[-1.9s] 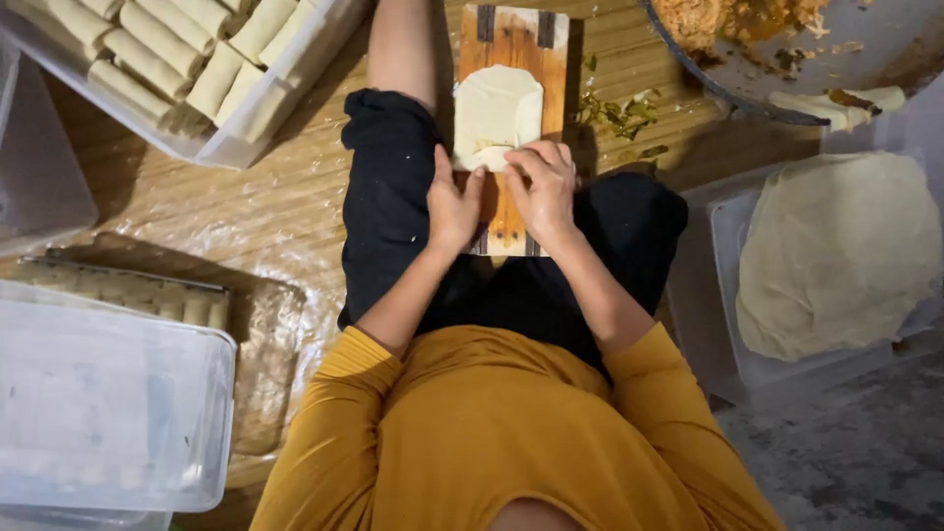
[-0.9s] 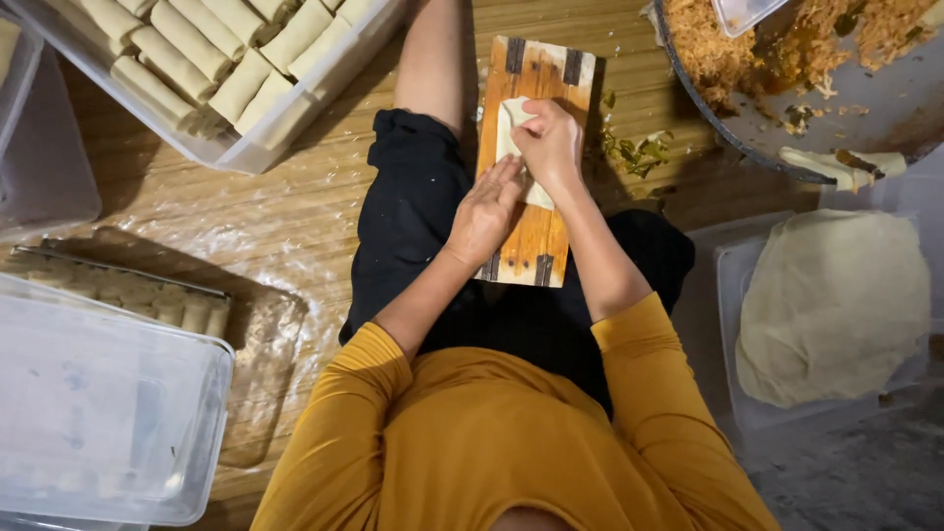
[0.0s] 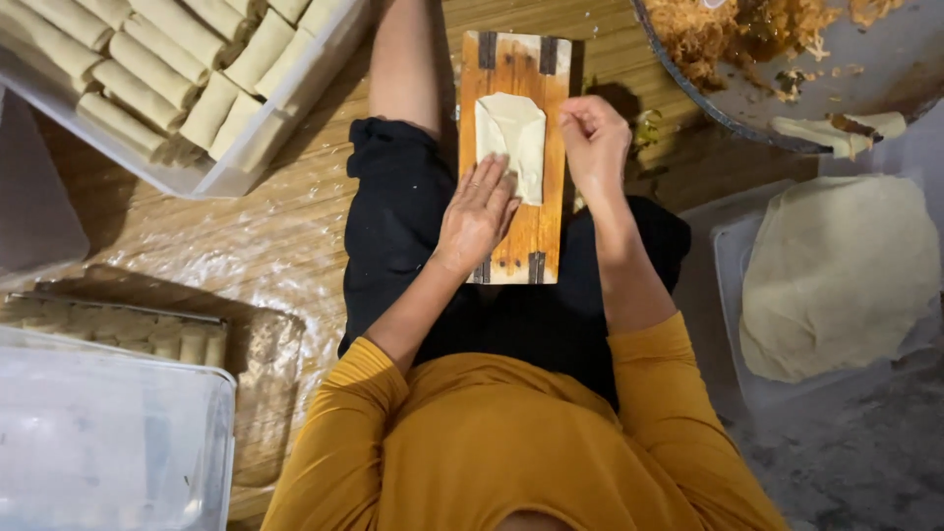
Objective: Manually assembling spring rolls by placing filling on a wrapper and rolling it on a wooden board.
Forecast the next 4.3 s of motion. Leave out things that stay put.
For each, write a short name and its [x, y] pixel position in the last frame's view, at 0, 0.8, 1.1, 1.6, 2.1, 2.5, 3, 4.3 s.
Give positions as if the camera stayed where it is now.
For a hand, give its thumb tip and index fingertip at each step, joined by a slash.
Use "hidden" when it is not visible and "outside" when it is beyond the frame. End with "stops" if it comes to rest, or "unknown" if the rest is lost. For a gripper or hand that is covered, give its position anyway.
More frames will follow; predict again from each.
pale spring roll: [510, 149] [515, 153] [515, 152] [526, 151] [529, 146] [526, 147] [534, 138] [538, 120]
left hand: [516, 196]/[509, 175] [491, 152]/[494, 130] [499, 156]/[495, 118] [514, 182]/[500, 160] [522, 199]/[520, 185] [521, 158]/[505, 158] [522, 150]/[515, 142] [526, 107]/[519, 110]
right hand: [566, 121]/[562, 112] [522, 144]/[524, 145] [529, 148]/[525, 155] [574, 160]/[571, 151] [540, 201]/[537, 184] [544, 169]/[544, 155] [564, 154]/[558, 147] [562, 119]/[554, 112]

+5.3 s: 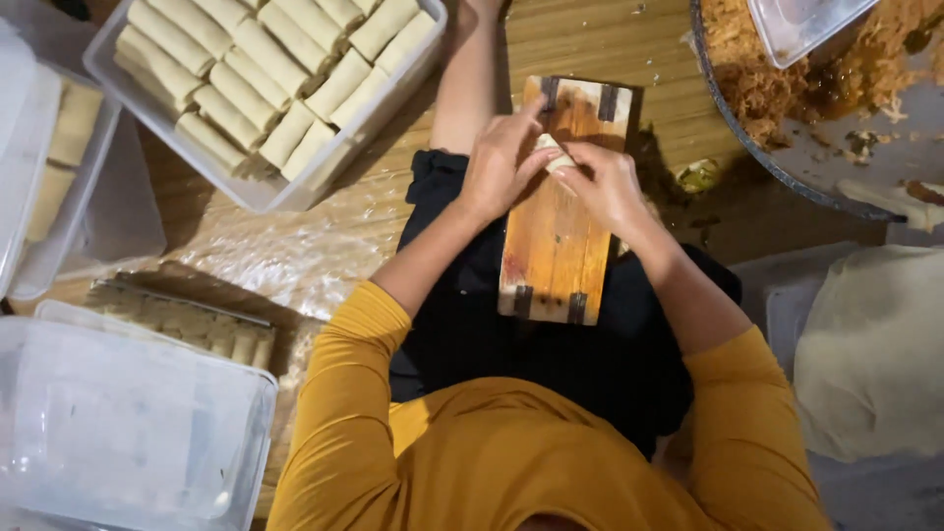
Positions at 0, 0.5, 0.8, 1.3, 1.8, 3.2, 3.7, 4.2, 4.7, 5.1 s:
pale spring roll: [555, 153] [443, 191] [257, 84] [228, 84] hidden [264, 86] stops
round pale spring roll wrapper: hidden hidden hidden hidden hidden outside outside outside outside [925, 390]
left hand: [556, 156]/[540, 99] [437, 189]/[426, 185] [225, 61]/[227, 81] [212, 74]/[183, 61] [365, 89]/[334, 51] [586, 256]/[602, 231] [590, 250]/[610, 228] [873, 344]/[910, 332] [880, 337]/[926, 336] [854, 365]/[855, 367]
right hand: [554, 177]/[556, 153] [489, 234]/[491, 188] [506, 255]/[504, 226] [513, 283]/[511, 257] [765, 358]/[771, 348] outside outside outside outside [868, 406]/[869, 397]

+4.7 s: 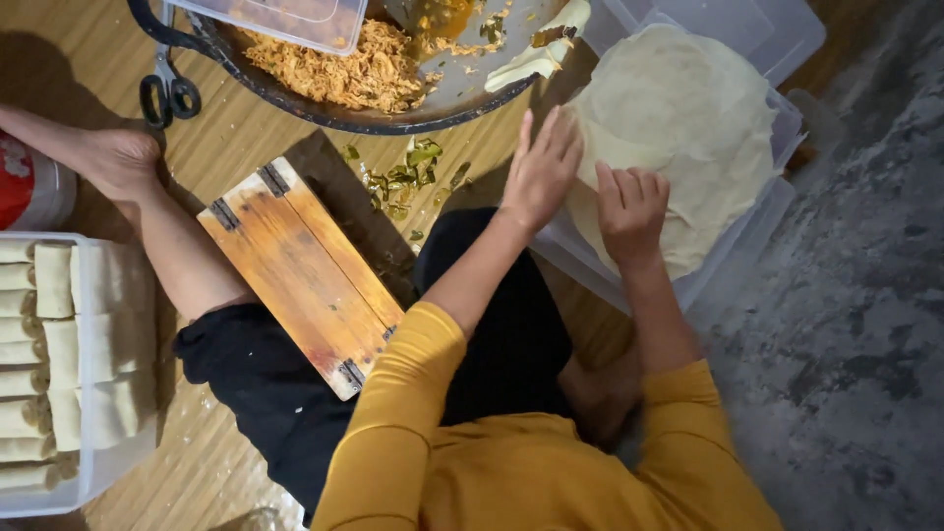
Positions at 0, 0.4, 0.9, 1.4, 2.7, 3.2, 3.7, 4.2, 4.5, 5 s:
round pale spring roll wrapper: [619, 155] [584, 188] [504, 337] [347, 346] [264, 269] [286, 280] stops
left hand: [567, 158]/[582, 132] [544, 211]/[550, 209] [475, 295]/[483, 303] [305, 367]/[277, 338] [270, 325]/[244, 286] [305, 336]/[279, 303] [307, 347]/[255, 312] [296, 339]/[244, 307] stops
right hand: [595, 168]/[598, 160] [584, 226]/[577, 219] [528, 295]/[530, 299] [373, 357]/[353, 330] [314, 272]/[287, 276] [339, 297]/[314, 292] [359, 95]/[352, 87] [336, 75]/[325, 71] [331, 104]/[339, 93] [349, 81]/[347, 81]

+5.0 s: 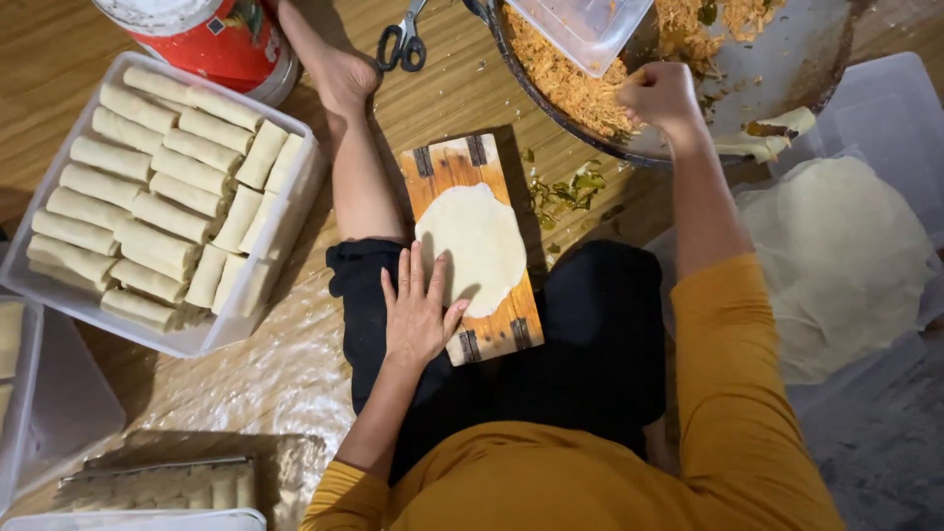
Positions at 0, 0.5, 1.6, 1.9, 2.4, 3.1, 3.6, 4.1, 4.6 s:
pinch of orange shredded filling: [625, 106] [486, 227] [458, 267] [464, 271] [464, 274] [466, 271] [462, 277] [472, 275] [482, 271]
left hand: [469, 301]/[440, 255] [459, 293]/[431, 254] [451, 281]/[450, 277] [460, 276]/[458, 274] [454, 274]/[449, 265] [457, 280]/[451, 275] [457, 284]/[454, 279] [450, 286]/[449, 277] [478, 286]/[468, 271]
right hand: [627, 102]/[628, 102] [494, 234]/[490, 226] [477, 269]/[475, 267] [468, 278]/[462, 266] [475, 269]/[471, 264] [474, 272]/[465, 260] [472, 273]/[470, 271] [488, 274]/[475, 257] [486, 279]/[478, 262]

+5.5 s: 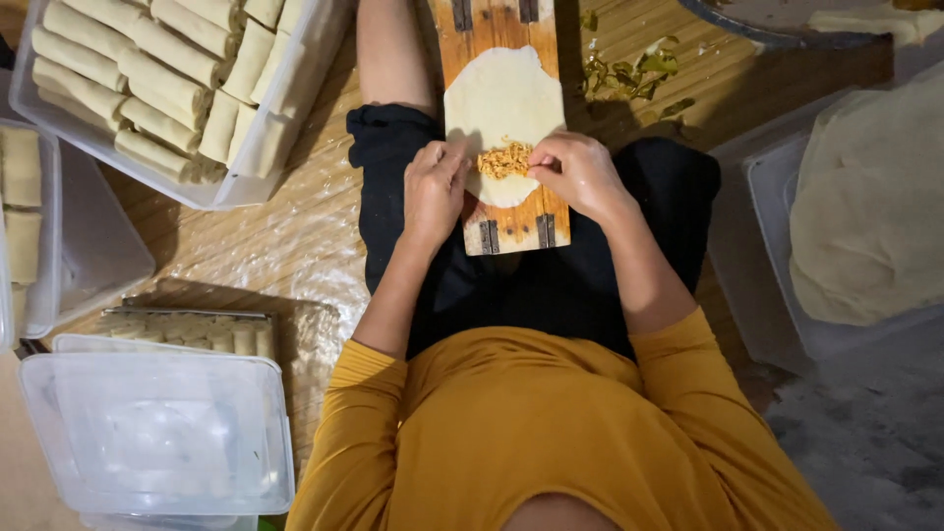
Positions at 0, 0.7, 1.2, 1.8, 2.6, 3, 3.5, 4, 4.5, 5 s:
round pale spring roll wrapper: [503, 124] [491, 121] [498, 112] [497, 102] [496, 102] [492, 108] [481, 109] [471, 112] [477, 114] [473, 120]
hinged wooden board: [504, 121] [504, 121] [504, 121] [504, 121] [504, 121] [504, 121] [484, 117] [478, 121] [491, 125] [493, 130]
left hand: [468, 161]/[466, 157] [496, 190]/[491, 179] [482, 173]/[479, 166] [476, 144]/[474, 145] [534, 213]/[515, 155] [530, 197]/[520, 153] [512, 177]/[522, 149] [494, 184]/[498, 136] [515, 187]/[503, 142] [519, 191]/[507, 137]
right hand: [536, 173]/[533, 166] [516, 195]/[521, 176] [523, 171]/[518, 162] [523, 150]/[527, 126] [508, 134]/[497, 147] [558, 136]/[563, 105] [530, 218]/[545, 181] [510, 224]/[534, 174] [555, 212]/[551, 174] [525, 81]/[531, 72]

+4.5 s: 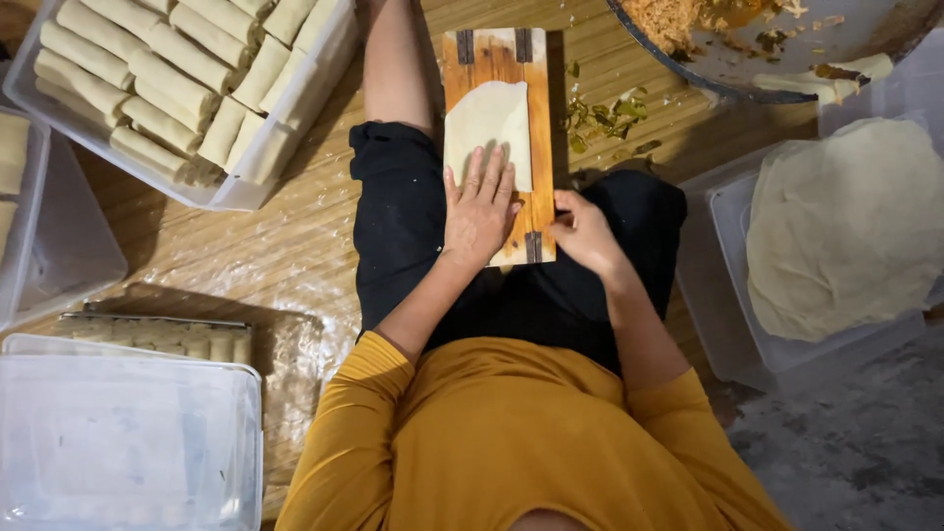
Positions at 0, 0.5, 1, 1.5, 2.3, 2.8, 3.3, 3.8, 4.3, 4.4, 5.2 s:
round pale spring roll wrapper: [488, 136] [484, 140] [486, 141] [474, 134] [477, 152] [478, 150] [485, 147] [497, 143] [502, 138] stops
left hand: [519, 205]/[511, 163] [522, 209]/[515, 158] [525, 206]/[514, 159] [460, 188]/[453, 183] [476, 193]/[469, 184] [477, 196]/[473, 188] [500, 201]/[488, 180] [493, 192]/[489, 183] [501, 198]/[500, 184] [501, 198]/[498, 184] [491, 172]/[483, 149]
right hand: [553, 231]/[551, 197] [532, 111]/[538, 104] [525, 99]/[530, 105] [468, 180]/[471, 178] [465, 144]/[468, 118] [476, 143]/[476, 123] [514, 161]/[515, 153] [520, 199]/[519, 190] [517, 198]/[522, 188] [518, 192]/[522, 188] [526, 165]/[529, 151]

